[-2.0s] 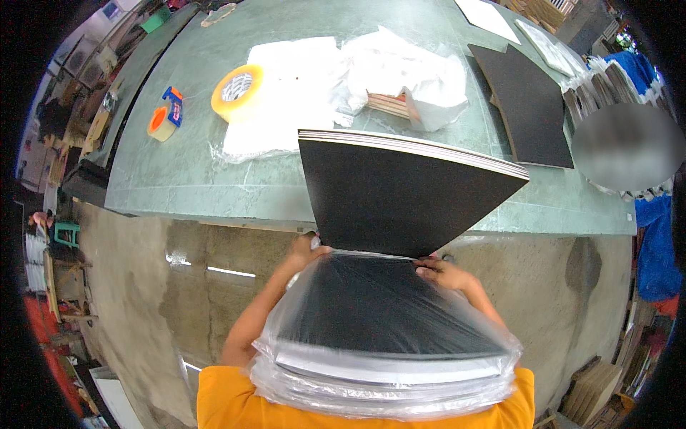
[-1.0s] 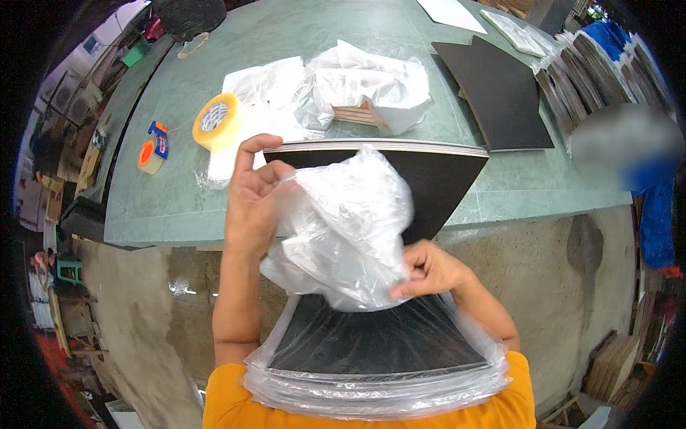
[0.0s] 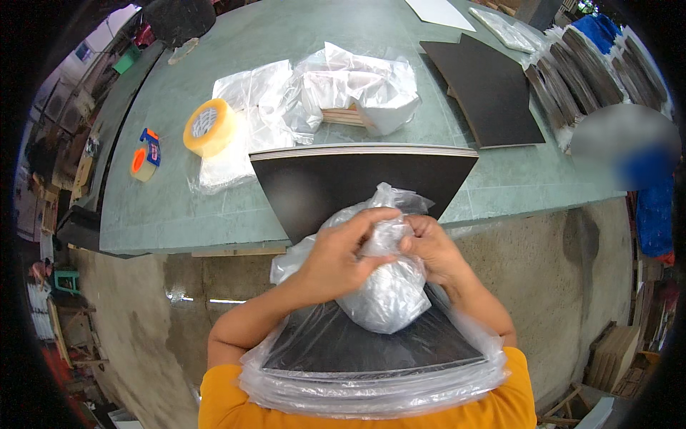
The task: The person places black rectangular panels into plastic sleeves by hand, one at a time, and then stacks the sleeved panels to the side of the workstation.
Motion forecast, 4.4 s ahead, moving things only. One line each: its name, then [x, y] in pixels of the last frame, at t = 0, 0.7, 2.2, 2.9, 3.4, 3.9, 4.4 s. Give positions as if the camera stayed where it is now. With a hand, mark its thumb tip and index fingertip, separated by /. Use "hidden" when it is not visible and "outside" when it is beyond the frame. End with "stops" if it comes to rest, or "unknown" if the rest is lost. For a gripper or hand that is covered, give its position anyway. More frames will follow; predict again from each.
black and white panel: [359, 182] [359, 182] [359, 182] [359, 182] [359, 182] [359, 182] [347, 193]
clear plastic sleeve: hidden [369, 257] [381, 285] [395, 239] [382, 282] [372, 254] [341, 206]
bunch of clear plastic sleeves: [381, 268] [233, 262] [323, 304] [326, 306] [317, 266] [249, 238] [261, 253]
left hand: [391, 262]/[392, 215] [203, 240]/[195, 225] [355, 262]/[350, 254] [356, 255]/[349, 259] [315, 343]/[328, 320] [294, 272]/[294, 266] [238, 193]/[244, 150]
right hand: [393, 251]/[386, 242] [429, 246]/[426, 249] [379, 235]/[380, 250] [390, 258]/[382, 257] [413, 287]/[413, 266] [456, 261]/[448, 251] [482, 201]/[465, 153]

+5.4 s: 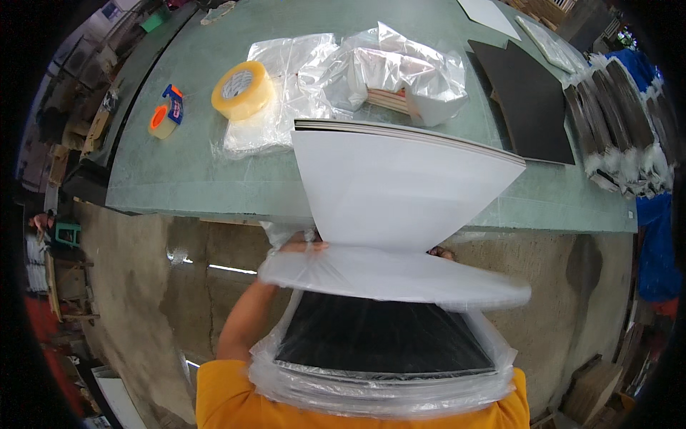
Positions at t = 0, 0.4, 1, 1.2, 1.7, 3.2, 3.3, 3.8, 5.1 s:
black and white panel: [391, 275] [384, 315] [400, 296] [389, 313] [392, 325] stops
clear plastic sleeve: [391, 277] [384, 317] [399, 300] [389, 313] [392, 330] stops
clear plastic sleeve: hidden hidden hidden hidden hidden [441, 234] [437, 238] [421, 237] [432, 235]
bunch of clear plastic sleeves: [284, 234] [302, 236] [307, 253] [297, 241] [376, 259] [379, 269] [372, 261] [305, 218] [306, 239]
left hand: [323, 249]/[321, 244] [321, 251]/[317, 244] [358, 358]/[373, 352] [369, 265]/[366, 260] [390, 212]/[387, 147] [423, 247]/[404, 237] [412, 239]/[393, 226] [312, 174]/[309, 179] [414, 281]/[415, 264]
right hand: [443, 263]/[439, 260] [441, 257]/[437, 260] [436, 347]/[397, 322] [405, 276]/[406, 260] [423, 285]/[416, 256] [455, 243]/[455, 246] [462, 235]/[463, 243] [471, 215]/[456, 239] [469, 236]/[455, 222]

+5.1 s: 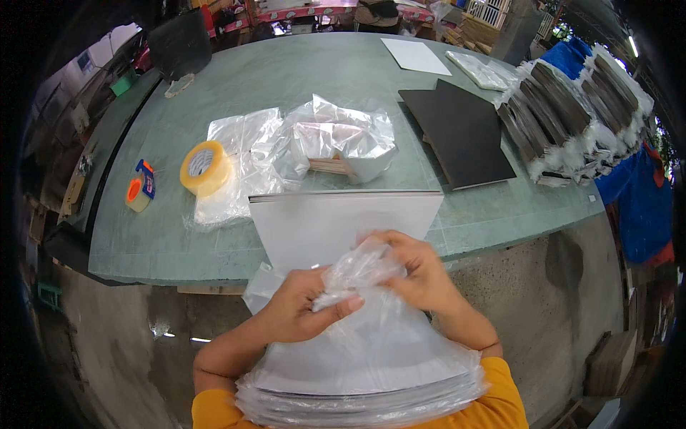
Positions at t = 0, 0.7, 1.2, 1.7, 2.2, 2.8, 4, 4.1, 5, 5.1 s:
black and white panel: [343, 225] [343, 225] [327, 243] [342, 281] [357, 282] [358, 341] [358, 353] stops
clear plastic sleeve: [362, 270] [358, 295] [321, 234] [339, 284] [355, 284] [364, 349] [358, 357] stops
bunch of clear plastic sleeves: [266, 287] [241, 283] [237, 307] [242, 320] [257, 339] [278, 319] [334, 283] [334, 286] [256, 291] [298, 308]
left hand: [356, 309]/[357, 297] [298, 325]/[293, 317] [227, 232]/[232, 189] [250, 290]/[262, 272] [285, 309]/[288, 305] [298, 296]/[299, 293] [328, 272]/[321, 211] [339, 280]/[336, 217] [348, 315]/[343, 285] [293, 295]/[290, 278]
right hand: [387, 263]/[379, 256] [424, 319]/[422, 303] [447, 242]/[434, 204] [452, 270]/[440, 260] [418, 286]/[415, 282] [405, 285]/[404, 284] [389, 305]/[370, 272] [389, 281]/[378, 263] [412, 268]/[405, 276] [431, 253]/[425, 263]

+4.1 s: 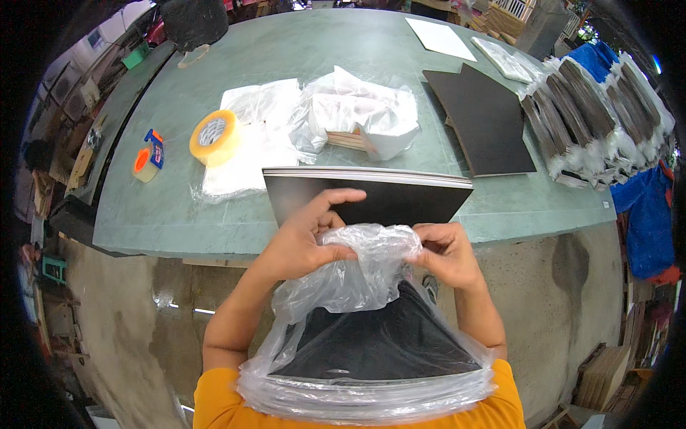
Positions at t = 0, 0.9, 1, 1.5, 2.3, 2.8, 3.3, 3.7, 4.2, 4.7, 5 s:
black and white panel: [386, 204] [386, 204] [386, 204] [386, 204] [386, 204] [386, 204] [386, 204] [352, 218] [355, 247] [371, 275] [362, 321]
clear plastic sleeve: hidden [396, 267] [389, 272] [364, 238] [395, 261] [379, 308] [373, 250] [329, 230] [366, 251] [371, 275] [363, 324]
bunch of clear plastic sleeves: [348, 268] [264, 270] [307, 288] [246, 261] [283, 266] [324, 272] [315, 222] [253, 283] [246, 286] [268, 292] [253, 290]
left hand: [355, 263]/[356, 194] [361, 300]/[357, 267] [303, 274]/[301, 255] [361, 270]/[356, 260] [374, 271]/[369, 271] [333, 330]/[326, 324] [314, 283]/[306, 275] [239, 200]/[229, 171] [263, 245]/[266, 205] [294, 282]/[299, 276] [332, 365]/[347, 358]
right hand: [408, 267]/[398, 247] [435, 256]/[426, 263] [454, 241]/[445, 251] [405, 261]/[395, 258] [415, 283]/[398, 283] [416, 316]/[413, 297] [453, 281]/[449, 270] [466, 244]/[452, 206] [486, 255]/[485, 234] [415, 268]/[413, 268] [419, 353]/[385, 344]

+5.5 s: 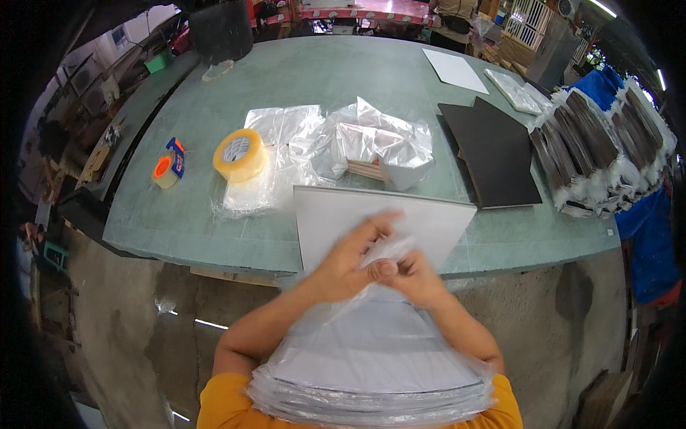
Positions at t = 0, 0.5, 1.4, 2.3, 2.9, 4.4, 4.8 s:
black and white panel: [381, 225] [381, 225] [381, 225] [381, 225] [381, 225] [373, 306] [364, 360]
clear plastic sleeve: [359, 284] [354, 301] [354, 272] [456, 284] [408, 322] [372, 309] [363, 361]
left hand: [393, 270]/[391, 231] [354, 283]/[363, 234] [274, 249]/[274, 242] [365, 300]/[366, 300] [332, 359]/[332, 354] [285, 288]/[286, 287] [330, 325]/[334, 318]
right hand: [373, 289]/[370, 278] [403, 300]/[392, 280] [419, 274]/[412, 284] [454, 327]/[431, 322] [446, 308]/[444, 290] [434, 295]/[429, 295] [380, 329]/[368, 320]

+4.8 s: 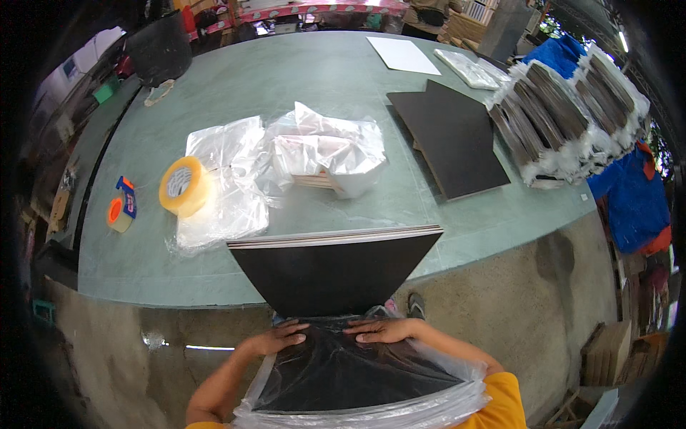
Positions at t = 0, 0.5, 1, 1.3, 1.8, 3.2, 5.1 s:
black and white panel: [352, 370] [351, 352] stops
clear plastic sleeve: [352, 370] [351, 356] stops
loose pile of plastic sleeves: [327, 148] [325, 139] [342, 109] [337, 138] [321, 144] [316, 169] [316, 169]
clear plastic sleeve: hidden hidden hidden hidden [254, 116] [320, 300] [385, 348]
left hand: [308, 347]/[311, 337] [358, 170]/[350, 158] [333, 103]/[327, 96] [336, 127]/[324, 127] [233, 113]/[243, 119] [291, 279]/[279, 281] [304, 414]/[308, 404]
right hand: [360, 342]/[347, 332] [353, 327]/[345, 319] [353, 327]/[346, 319] [460, 305]/[427, 291] [385, 148]/[381, 152] [360, 309]/[358, 312] [430, 328]/[437, 320]

